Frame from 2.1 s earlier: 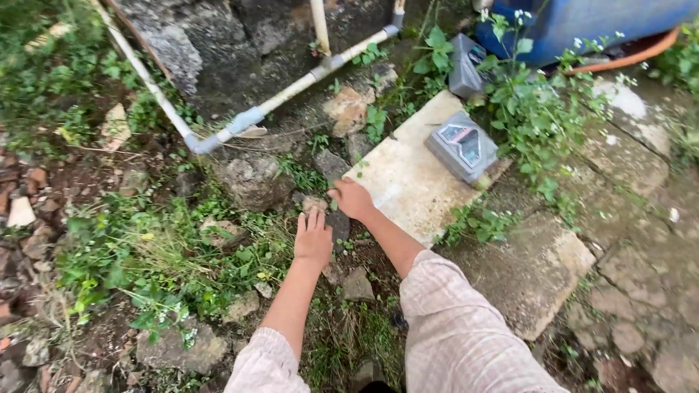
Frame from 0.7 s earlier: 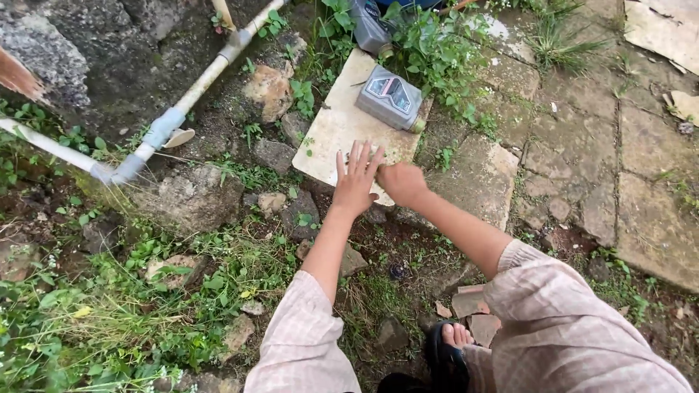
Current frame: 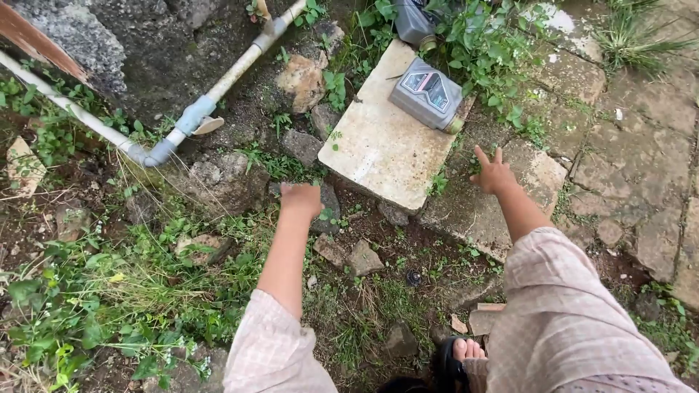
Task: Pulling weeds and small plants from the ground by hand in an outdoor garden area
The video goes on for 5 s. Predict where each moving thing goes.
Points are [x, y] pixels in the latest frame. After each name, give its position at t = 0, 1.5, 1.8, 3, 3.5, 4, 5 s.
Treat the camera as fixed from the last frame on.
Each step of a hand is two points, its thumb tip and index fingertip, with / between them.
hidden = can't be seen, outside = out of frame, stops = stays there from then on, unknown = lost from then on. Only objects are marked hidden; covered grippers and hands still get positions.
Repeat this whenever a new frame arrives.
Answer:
left hand: [323, 210]/[316, 204] [350, 217]/[357, 199] [343, 190]/[350, 163] [329, 168]/[323, 136] [314, 192]/[310, 163] [319, 161]/[310, 132] [423, 166]/[436, 138]
right hand: [467, 177]/[475, 147] [438, 187]/[439, 190] [391, 192]/[386, 187] [337, 108]/[324, 79] [324, 100]/[331, 97] [343, 104]/[346, 108] [540, 150]/[542, 130]

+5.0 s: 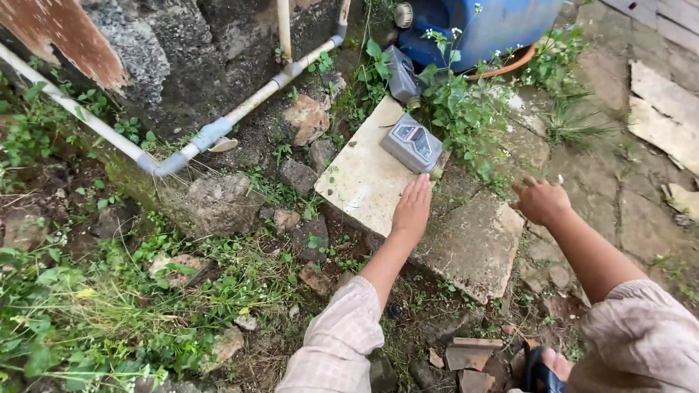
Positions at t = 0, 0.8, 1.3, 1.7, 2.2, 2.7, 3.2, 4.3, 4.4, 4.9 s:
left hand: [416, 207]/[429, 184] [489, 200]/[487, 175] [491, 189]/[489, 166] [489, 199]/[487, 175] [414, 191]/[410, 186] [421, 189]/[409, 173] [450, 188]/[448, 178] [421, 182]/[413, 158] [448, 191]/[447, 166] [442, 197]/[446, 174]
right hand: [511, 204]/[512, 188] [474, 176]/[475, 166] [483, 171]/[476, 177] [513, 177]/[501, 181] [472, 154]/[465, 140] [465, 166]/[473, 149] [462, 174]/[464, 184] [468, 181]/[457, 165] [470, 179]/[468, 180] [485, 186]/[489, 173]

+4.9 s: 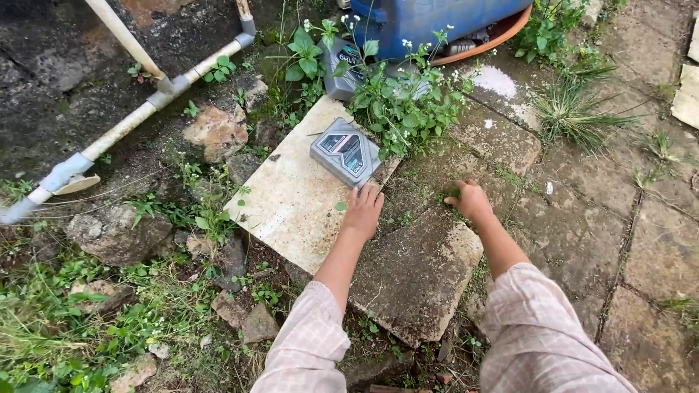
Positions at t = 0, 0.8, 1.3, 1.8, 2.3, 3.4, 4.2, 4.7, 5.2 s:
tall white-flowered weed: [406, 104] [406, 104] [415, 96] [429, 111] [424, 129] [434, 163] [176, 236] stops
left hand: [376, 223]/[382, 195] [336, 178]/[342, 155] [340, 194]/[348, 177] [352, 196]/[361, 181] [353, 205]/[360, 191] [398, 195]/[389, 188] [205, 180]/[185, 164] [374, 176]/[368, 136] [390, 195]/[402, 156]
right hand: [443, 202]/[452, 185] [337, 239]/[341, 230] [381, 143]/[365, 131] [415, 142]/[419, 129] [406, 173]/[411, 175] [438, 203]/[457, 208] [273, 220]/[278, 189] [403, 187]/[398, 155] [449, 183]/[436, 160]

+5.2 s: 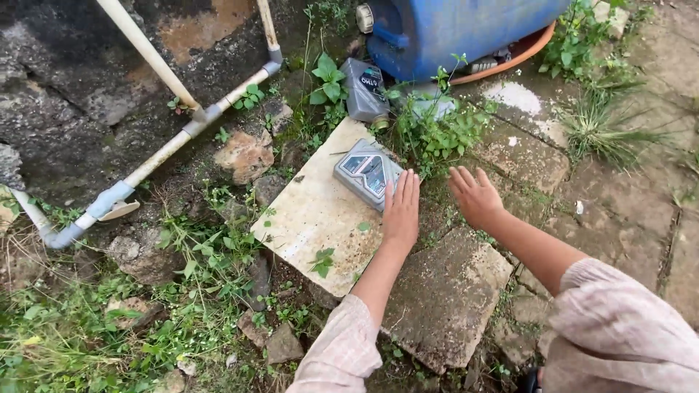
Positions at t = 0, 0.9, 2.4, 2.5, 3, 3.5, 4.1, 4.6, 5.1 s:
leafy green weed clump: [446, 131] [466, 144] [503, 204] stops
thin-stemmed leafy weed: [406, 118] [406, 118] [406, 118] [406, 118] [406, 118] [406, 118] [406, 118] [406, 118] [395, 108]
left hand: [405, 216]/[416, 177] [438, 212]/[438, 181] [442, 220]/[448, 201] [441, 217]/[449, 194] [443, 215]/[446, 194] [439, 214]/[444, 204] [423, 222]/[428, 217] [440, 211]/[444, 202] [406, 216]/[418, 208]
right hand: [465, 204]/[451, 180] [439, 162]/[441, 162] [450, 154]/[466, 125] [449, 157]/[468, 135] [454, 175]/[459, 179] [462, 187]/[455, 185] [429, 169]/[420, 158] [445, 144]/[443, 138] [385, 117]/[399, 80]

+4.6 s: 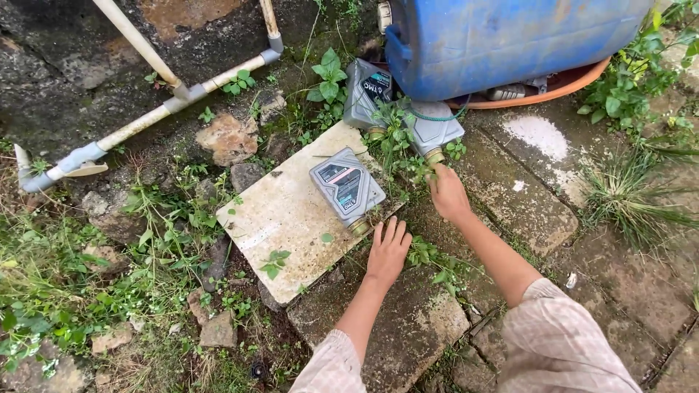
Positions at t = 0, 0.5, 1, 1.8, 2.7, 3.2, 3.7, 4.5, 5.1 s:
leafy green weed clump: [437, 264] [437, 264] [437, 264] [454, 265] hidden hidden hidden hidden hidden
thin-stemmed leafy weed: [399, 136] [383, 123] [389, 143] [436, 228] hidden hidden hidden hidden hidden
small green seedling: [455, 150] [455, 150] [455, 150] [455, 150] [454, 150] [446, 164] [475, 198] [437, 202] hidden
left hand: [401, 245]/[406, 237] [363, 241]/[376, 236] [376, 237]/[386, 234] [416, 248]/[429, 211] [320, 229]/[303, 199] [409, 192]/[403, 180] [409, 170]/[412, 160] [406, 205]/[412, 203] [409, 238]/[421, 228]
right hand: [427, 176]/[429, 168] [376, 131]/[397, 95] [398, 156]/[399, 161] [405, 223]/[413, 212] [449, 156]/[468, 133] [450, 162]/[444, 156] [475, 205]/[467, 198] [427, 226]/[432, 203] [446, 297]/[443, 262]

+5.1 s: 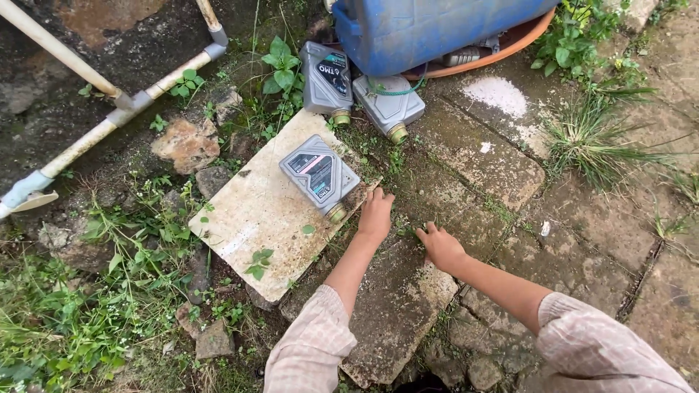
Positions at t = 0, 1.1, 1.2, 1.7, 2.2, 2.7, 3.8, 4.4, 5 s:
left hand: [382, 212]/[391, 201] [375, 237]/[385, 226] [380, 233]/[389, 220] [379, 231]/[387, 226] [374, 234]/[382, 228] [373, 239]/[380, 228] [110, 284]/[119, 266] [171, 277]/[175, 231] [96, 349]/[96, 352]
right hand: [427, 263]/[419, 231] [416, 223]/[415, 221] [420, 247]/[425, 241] [410, 213]/[412, 204] [387, 167]/[388, 163] [368, 154]/[357, 131] [226, 266]/[222, 263] [172, 271]/[170, 237] [168, 303]/[173, 280]

